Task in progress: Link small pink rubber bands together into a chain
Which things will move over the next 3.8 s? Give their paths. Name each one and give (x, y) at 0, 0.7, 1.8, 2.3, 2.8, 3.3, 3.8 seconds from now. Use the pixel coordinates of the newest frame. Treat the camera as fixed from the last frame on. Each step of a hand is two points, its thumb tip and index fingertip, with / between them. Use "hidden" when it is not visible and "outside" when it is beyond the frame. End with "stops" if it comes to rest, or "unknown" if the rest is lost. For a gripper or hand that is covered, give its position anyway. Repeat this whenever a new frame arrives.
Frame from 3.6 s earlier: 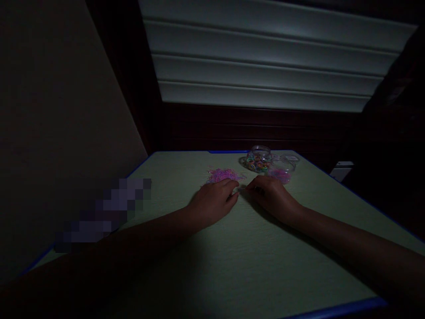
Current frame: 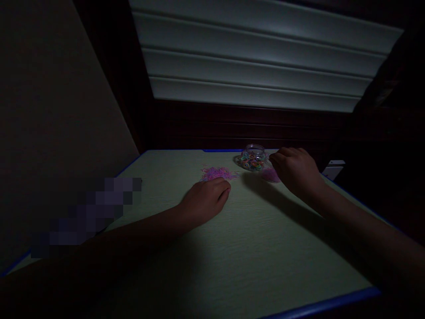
left hand: (228, 192)/(229, 194) (222, 188)/(222, 189) (222, 188)/(222, 190) (223, 185)/(223, 187) (227, 186)/(232, 179) (227, 186)/(230, 184) (226, 186)/(228, 185)
right hand: (275, 162)/(274, 164) (237, 189)/(235, 192) (236, 184)/(233, 188) (240, 180)/(237, 183) stops

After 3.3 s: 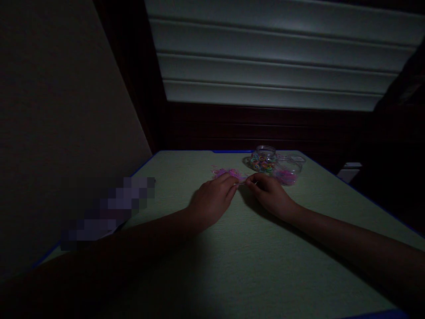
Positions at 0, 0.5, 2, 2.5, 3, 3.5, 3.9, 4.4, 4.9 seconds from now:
right hand: (249, 183)/(245, 186) (248, 182)/(245, 186) (247, 187)/(245, 187) (247, 187)/(245, 187) (246, 189)/(244, 186) (246, 187)/(244, 188) (247, 186)/(245, 189) (249, 190)/(245, 190) (269, 175)/(265, 174)

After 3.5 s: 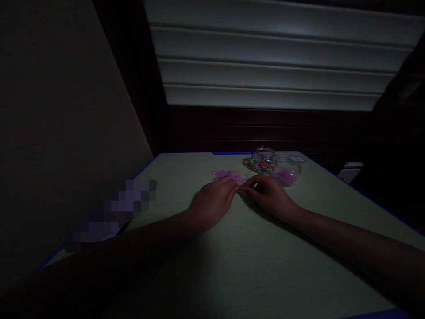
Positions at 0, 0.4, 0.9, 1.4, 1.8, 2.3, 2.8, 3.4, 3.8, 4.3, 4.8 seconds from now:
right hand: (246, 188)/(244, 189) (247, 187)/(245, 190) (249, 191)/(245, 191) (268, 176)/(265, 175) (299, 156)/(297, 158) (297, 161)/(296, 164) (282, 165)/(281, 167) (249, 191)/(243, 190) (244, 188)/(239, 185) (242, 190)/(238, 190) (242, 191)/(244, 194)

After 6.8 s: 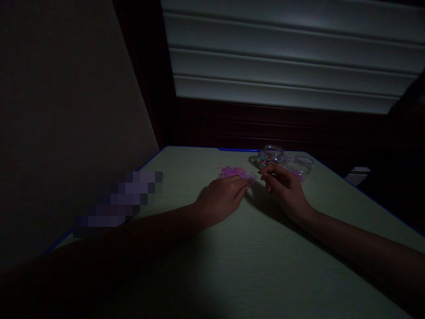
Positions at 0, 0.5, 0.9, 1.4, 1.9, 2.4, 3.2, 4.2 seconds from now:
right hand: (264, 175)/(261, 176) (256, 182)/(253, 183) (258, 179)/(256, 183) (259, 179)/(256, 183) (258, 180)/(255, 181) (257, 181)/(253, 183) (256, 183)/(251, 182) (258, 183)/(255, 184)

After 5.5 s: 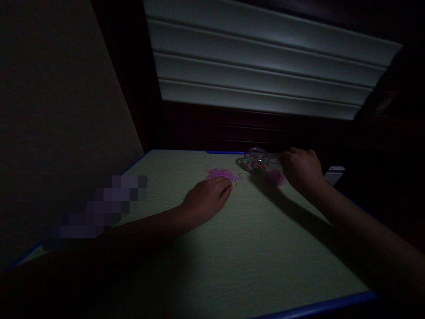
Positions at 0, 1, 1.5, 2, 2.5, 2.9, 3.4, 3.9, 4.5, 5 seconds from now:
right hand: (285, 159)/(285, 163) (247, 184)/(243, 183) (238, 186)/(238, 186) (239, 185)/(239, 188) (240, 184)/(240, 189) (238, 184)/(239, 188) (238, 182)/(238, 185) (238, 183)/(239, 186) stops

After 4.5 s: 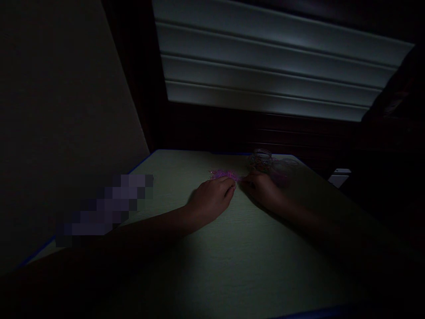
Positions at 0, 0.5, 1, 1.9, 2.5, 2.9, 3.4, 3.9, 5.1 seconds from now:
right hand: (243, 184)/(242, 188) (244, 184)/(243, 190) (245, 183)/(244, 186) (243, 189)/(240, 188) (248, 183)/(247, 186) (246, 184)/(243, 184) (248, 184)/(245, 185) (251, 191)/(244, 187) (251, 188)/(244, 185)

